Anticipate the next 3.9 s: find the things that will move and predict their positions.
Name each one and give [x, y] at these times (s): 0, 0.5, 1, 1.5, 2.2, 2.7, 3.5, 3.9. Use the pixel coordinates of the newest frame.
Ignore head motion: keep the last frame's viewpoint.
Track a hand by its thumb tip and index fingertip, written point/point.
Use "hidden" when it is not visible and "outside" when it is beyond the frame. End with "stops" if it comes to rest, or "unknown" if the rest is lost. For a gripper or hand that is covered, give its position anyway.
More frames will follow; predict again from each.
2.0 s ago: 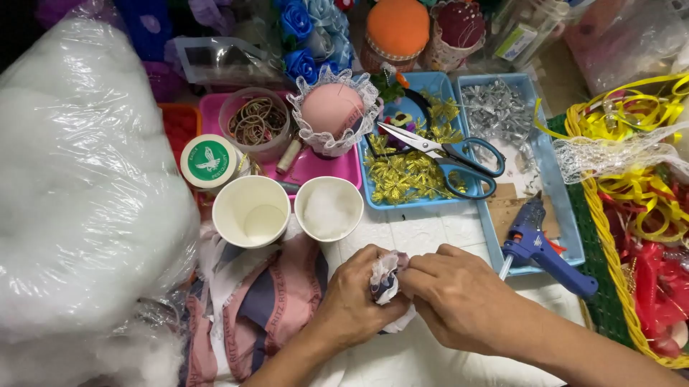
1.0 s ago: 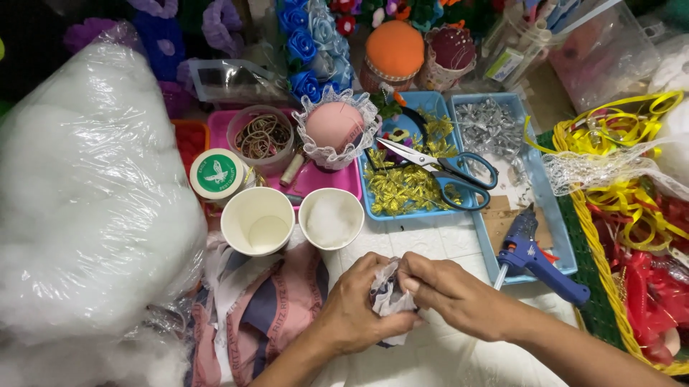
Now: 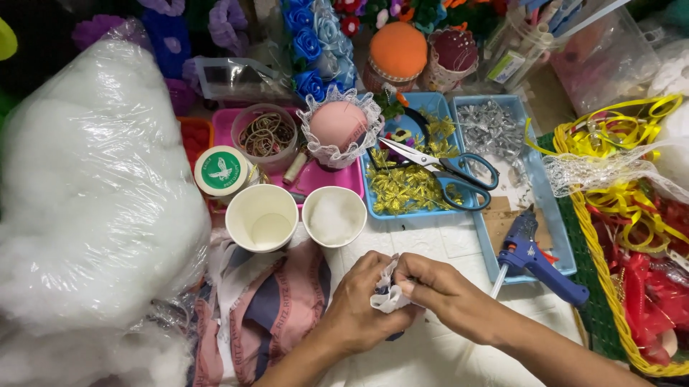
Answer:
left hand: [415, 308]/[408, 283] [414, 308]/[398, 292] [407, 298]/[405, 278] [403, 297]/[395, 286] [400, 295]/[395, 283] [414, 290]/[409, 287] [382, 265]/[397, 272] [384, 259]/[395, 270]
right hand: [400, 282]/[410, 294] [393, 300]/[399, 302] [421, 288]/[407, 277] [396, 287]/[397, 297] [393, 274]/[400, 282] [395, 266]/[405, 272] [421, 308]/[407, 290] [433, 309]/[409, 284]

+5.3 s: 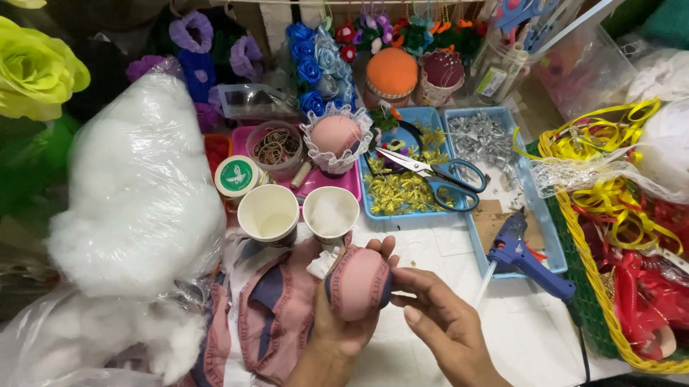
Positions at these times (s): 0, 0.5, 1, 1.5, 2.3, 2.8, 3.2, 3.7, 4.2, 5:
pink and navy stuffed fabric ball: [357, 282] [367, 276] [382, 281] [393, 267] [385, 274] [377, 271] [388, 277] [387, 278] [382, 279] [369, 259]
left hand: [341, 260]/[351, 238] [349, 249]/[370, 244] [365, 255]/[383, 255] [372, 250]/[398, 251] [356, 251]/[372, 250] [365, 251]/[376, 242] [370, 241]/[377, 234] [369, 244]/[383, 251] [364, 239]/[374, 242] [360, 237]/[370, 234]
right hand: [409, 309]/[395, 273] [399, 304]/[403, 251] [400, 306]/[388, 264] [396, 278]/[389, 271] [394, 294]/[380, 252] [400, 293]/[372, 259] [451, 278]/[430, 256] [391, 309]/[377, 280] [432, 287]/[408, 245] [422, 263]/[417, 246]

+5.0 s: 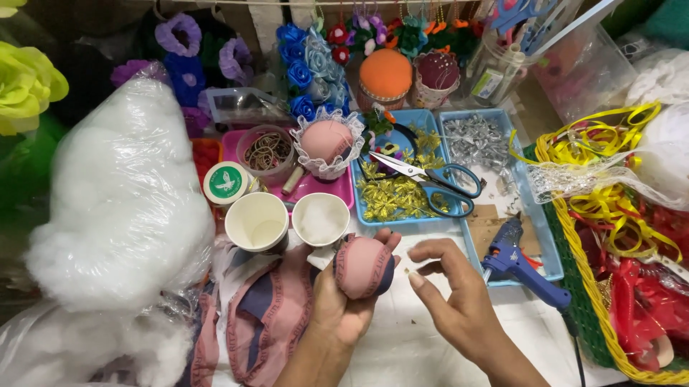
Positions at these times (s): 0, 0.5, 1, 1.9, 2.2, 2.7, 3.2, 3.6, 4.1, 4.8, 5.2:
pink and navy stuffed fabric ball: [362, 267] [364, 280] [404, 293] [400, 304] [409, 323] [416, 286] [398, 210] [378, 168] [365, 164] [377, 167] [368, 162]
left hand: [353, 244]/[363, 241] [347, 238]/[364, 244] [405, 270]/[423, 258] [417, 298]/[414, 284] [415, 318]/[418, 304] [415, 265]/[424, 272] [367, 163]/[388, 175] [350, 136]/[365, 139] [334, 123]/[372, 123] [348, 111]/[408, 120] [337, 114]/[364, 120]
right hand: [415, 273]/[409, 256] [404, 295]/[395, 290] [403, 312]/[408, 277] [420, 285]/[395, 273] [415, 301]/[406, 299] [414, 299]/[403, 263] [440, 220]/[423, 179] [399, 189]/[399, 135] [421, 176]/[405, 142] [412, 179]/[399, 138] [422, 162]/[394, 130]

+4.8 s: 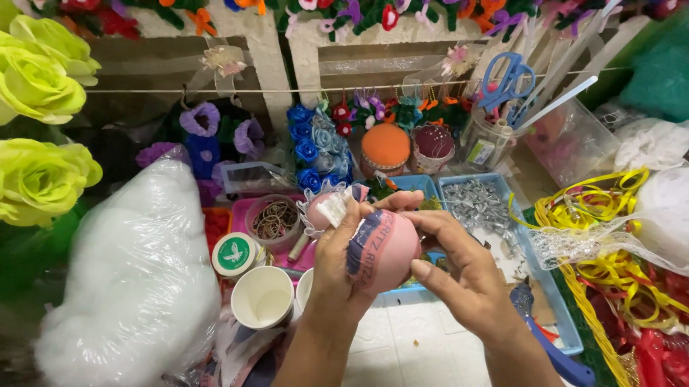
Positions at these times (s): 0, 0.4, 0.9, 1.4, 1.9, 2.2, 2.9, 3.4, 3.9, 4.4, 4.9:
pink and navy stuffed fabric ball: [381, 248] [373, 242] [370, 248] [369, 245] [357, 233] [363, 237] [370, 243] [398, 255] [427, 319] [407, 329] [409, 378]
left hand: [352, 196]/[409, 202] [342, 197]/[367, 204] [353, 200]/[374, 209] [352, 198]/[366, 206] [340, 196]/[347, 195] [339, 195]/[350, 195] [337, 194]/[365, 210] [387, 219]/[401, 229] [414, 307]/[431, 282] [417, 330]/[402, 327] [413, 374]/[420, 360]
right hand: [416, 262]/[401, 219] [424, 245]/[396, 210] [429, 264]/[406, 213] [407, 258]/[386, 220] [415, 252]/[402, 236] [414, 252]/[393, 234] [410, 253]/[379, 234] [428, 260]/[398, 229] [422, 309]/[419, 282] [418, 313]/[426, 320] [424, 356]/[427, 357]

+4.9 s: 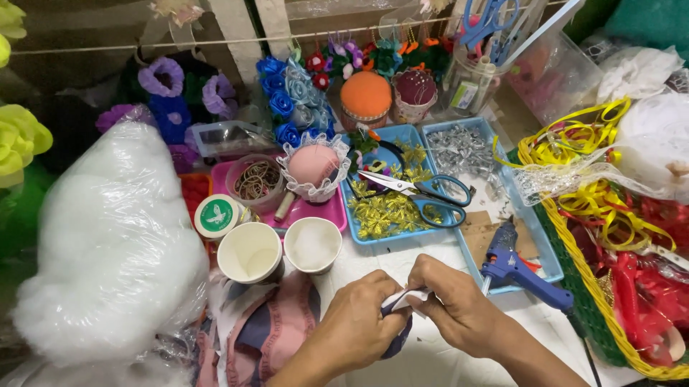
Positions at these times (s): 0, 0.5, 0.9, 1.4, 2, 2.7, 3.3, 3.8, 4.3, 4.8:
pink and navy stuffed fabric ball: [398, 317] [400, 303] [388, 308] [392, 303] [386, 306] [390, 313] [381, 307] [389, 306] [403, 338] [380, 308]
left hand: [402, 313]/[409, 300] [402, 308]/[398, 288] [391, 315]/[387, 296] [386, 308]/[385, 291] [388, 298]/[386, 287] [408, 308]/[399, 294] [370, 271]/[387, 265] [371, 270]/[388, 270] [399, 301]/[408, 307] [360, 265]/[381, 273]
right hand: [412, 295]/[415, 296] [387, 311]/[391, 289] [397, 307]/[403, 313] [383, 308]/[387, 293] [389, 288]/[390, 286] [403, 288]/[412, 297] [389, 340]/[390, 293] [400, 336]/[398, 289] [402, 292]/[418, 299] [422, 283]/[405, 263]

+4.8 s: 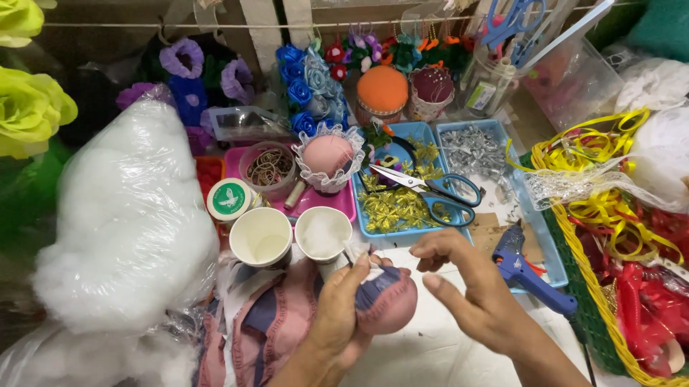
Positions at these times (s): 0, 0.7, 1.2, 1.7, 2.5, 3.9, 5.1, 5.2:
pink and navy stuffed fabric ball: [384, 299] [369, 306] [377, 303] [373, 300] [375, 320] [387, 316] [375, 319] [369, 314]
left hand: [366, 256]/[387, 264] [353, 273]/[359, 266] [356, 266]/[364, 260] [347, 268]/[352, 264] [352, 281]/[373, 287] [390, 316]/[382, 310] [365, 296]/[381, 297] [357, 287]/[370, 286]
right hand: [430, 274]/[413, 255] [427, 323]/[413, 274] [402, 322]/[386, 275] [400, 321]/[384, 271] [382, 354]/[379, 300] [388, 328]/[377, 305] [404, 293]/[400, 280] [412, 298]/[404, 279]

